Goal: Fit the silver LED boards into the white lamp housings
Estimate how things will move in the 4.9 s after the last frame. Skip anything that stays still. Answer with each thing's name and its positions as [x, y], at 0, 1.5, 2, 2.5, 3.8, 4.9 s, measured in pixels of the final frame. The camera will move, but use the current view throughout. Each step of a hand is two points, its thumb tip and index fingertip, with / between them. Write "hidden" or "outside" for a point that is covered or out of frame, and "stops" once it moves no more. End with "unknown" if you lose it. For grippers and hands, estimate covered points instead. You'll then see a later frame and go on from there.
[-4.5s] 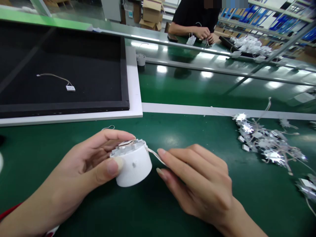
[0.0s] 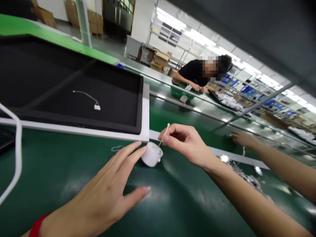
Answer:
white lamp housing: [152, 154] [143, 190] [143, 190] [143, 190] hidden hidden
silver star-shaped LED board with wire: hidden hidden hidden [170, 170] [157, 194] [154, 204]
right hand: [158, 137]/[162, 141] [200, 158]/[198, 154] [212, 150]/[209, 147] [202, 176]/[191, 165] [149, 210]/[162, 182] [162, 200]/[160, 206]

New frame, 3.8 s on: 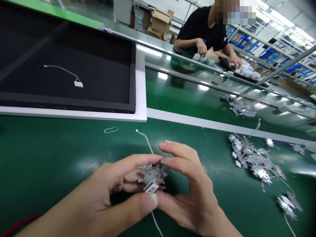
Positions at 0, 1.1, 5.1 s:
silver star-shaped LED board with wire: [153, 177] [148, 189] hidden
bunch of silver LED boards: [241, 107] [241, 107] [256, 119]
left hand: [163, 190]/[158, 161] [155, 218]/[161, 166] unknown
right hand: [143, 194]/[157, 165] [158, 185]/[154, 192] [308, 59]/[281, 73]

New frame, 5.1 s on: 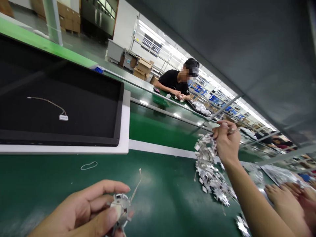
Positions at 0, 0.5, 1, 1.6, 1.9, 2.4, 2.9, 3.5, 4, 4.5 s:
silver star-shaped LED board with wire: hidden hidden [125, 214] [125, 217] [125, 221] [124, 222] [123, 216] [142, 197] [125, 214] [122, 214]
bunch of silver LED boards: [206, 153] [197, 179] [195, 172] stops
right hand: [220, 120]/[213, 123] [188, 147]/[189, 149] [164, 189]/[154, 177] [139, 207]/[132, 223] [140, 211]/[136, 234] [133, 215]/outside [125, 226]/outside [145, 195]/[148, 211] [132, 212]/[139, 227] [129, 211]/[138, 226]

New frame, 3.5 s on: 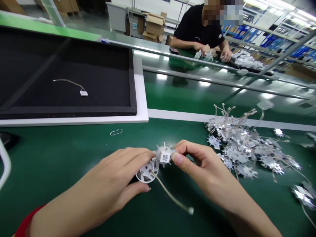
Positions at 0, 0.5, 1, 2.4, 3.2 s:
silver star-shaped LED board with wire: [164, 155] [151, 168] [148, 167] [148, 166] [147, 165]
left hand: [148, 182]/[159, 158] [150, 179]/[152, 160] [152, 179]/[152, 161] [151, 175]/[155, 159] [146, 165]/[151, 160]
right hand: [168, 153]/[173, 167] [157, 166]/[166, 178] [155, 165]/[165, 177] [175, 164]/[163, 169] [168, 166]/[165, 175]

